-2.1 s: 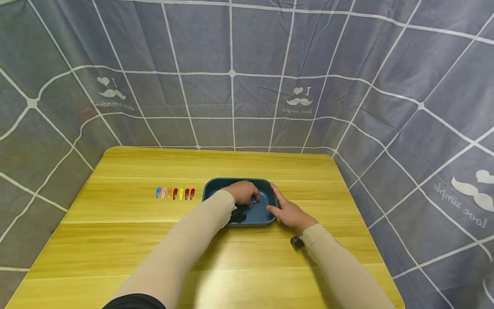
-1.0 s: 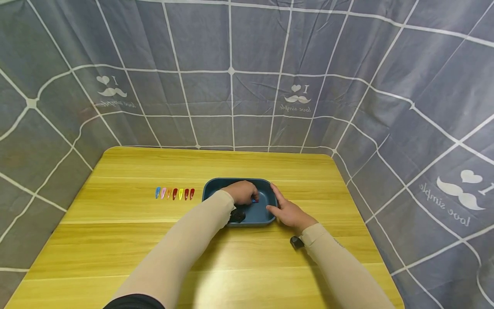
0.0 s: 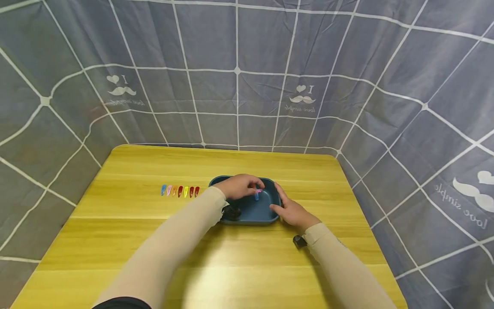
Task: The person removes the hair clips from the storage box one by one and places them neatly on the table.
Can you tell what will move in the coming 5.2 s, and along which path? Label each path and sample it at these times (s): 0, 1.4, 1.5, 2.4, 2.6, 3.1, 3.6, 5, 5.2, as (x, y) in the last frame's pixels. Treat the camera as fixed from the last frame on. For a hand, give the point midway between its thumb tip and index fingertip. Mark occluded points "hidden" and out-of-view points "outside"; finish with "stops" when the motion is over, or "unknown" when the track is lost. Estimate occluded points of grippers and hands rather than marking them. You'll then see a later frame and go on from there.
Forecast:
pink hair clip: (259, 190) (230, 176) (226, 174) (199, 171) (194, 170) (174, 171) (163, 174) (149, 175) (151, 178)
left hand: (258, 191) (227, 174) (223, 172) (189, 168) (183, 167) (170, 165) (159, 165) (148, 173) (149, 177)

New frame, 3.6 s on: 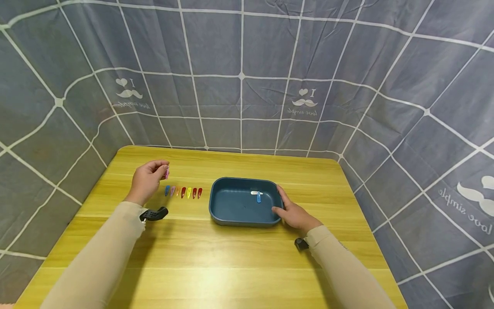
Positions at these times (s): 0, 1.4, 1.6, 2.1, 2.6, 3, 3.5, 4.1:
pink hair clip: (168, 173) (154, 175) (155, 178) (158, 184) (160, 185) stops
left hand: (165, 165) (153, 173) (153, 177) (157, 184) (158, 186) stops

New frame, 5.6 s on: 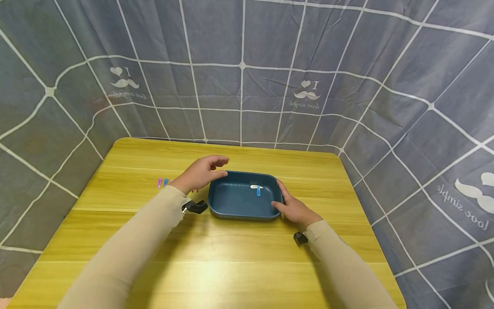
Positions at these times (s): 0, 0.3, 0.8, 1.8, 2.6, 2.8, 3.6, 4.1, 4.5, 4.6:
blue hair clip: (259, 192) (259, 192) (259, 192) hidden (260, 197) (260, 197) (260, 190) (259, 185) (255, 178) (254, 177)
left hand: (226, 167) (243, 177) (255, 183) (260, 194) (259, 197) (259, 198) (261, 193) (262, 186) (258, 182) (257, 180)

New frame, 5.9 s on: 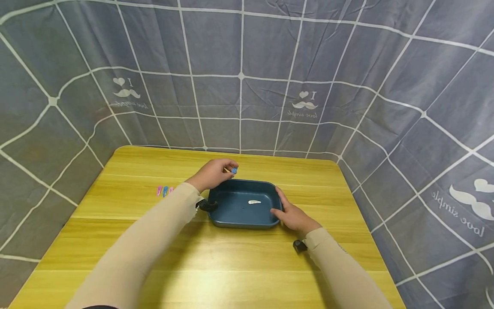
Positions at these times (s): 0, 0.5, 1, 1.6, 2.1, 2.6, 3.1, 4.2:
blue hair clip: (234, 171) (214, 165) (180, 165) (150, 178) (150, 185) (152, 187) stops
left hand: (234, 172) (213, 165) (180, 165) (150, 178) (149, 187) stops

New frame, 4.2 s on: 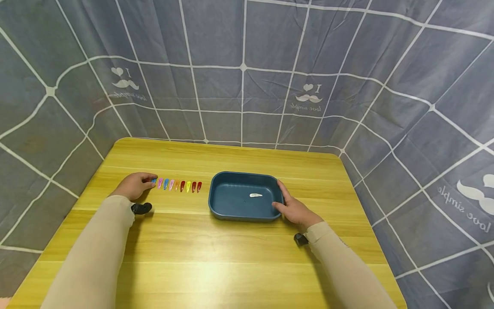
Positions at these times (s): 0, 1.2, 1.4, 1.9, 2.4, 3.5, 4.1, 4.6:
left hand: (153, 181) (156, 164) (173, 159) (216, 165) (250, 178) (260, 190) (260, 194) (258, 197)

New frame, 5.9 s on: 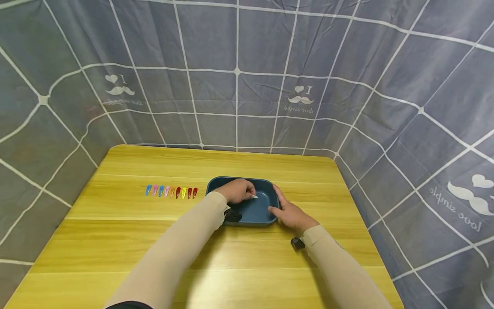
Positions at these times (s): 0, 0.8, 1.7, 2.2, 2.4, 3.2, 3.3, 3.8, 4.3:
white hair clip: (254, 196) (239, 187) (200, 174) (178, 174) (164, 169) (147, 171) (146, 171) (138, 174) (134, 175)
left hand: (251, 198) (237, 187) (200, 175) (172, 173) (161, 171) (139, 167) (138, 169) (133, 169) (133, 172)

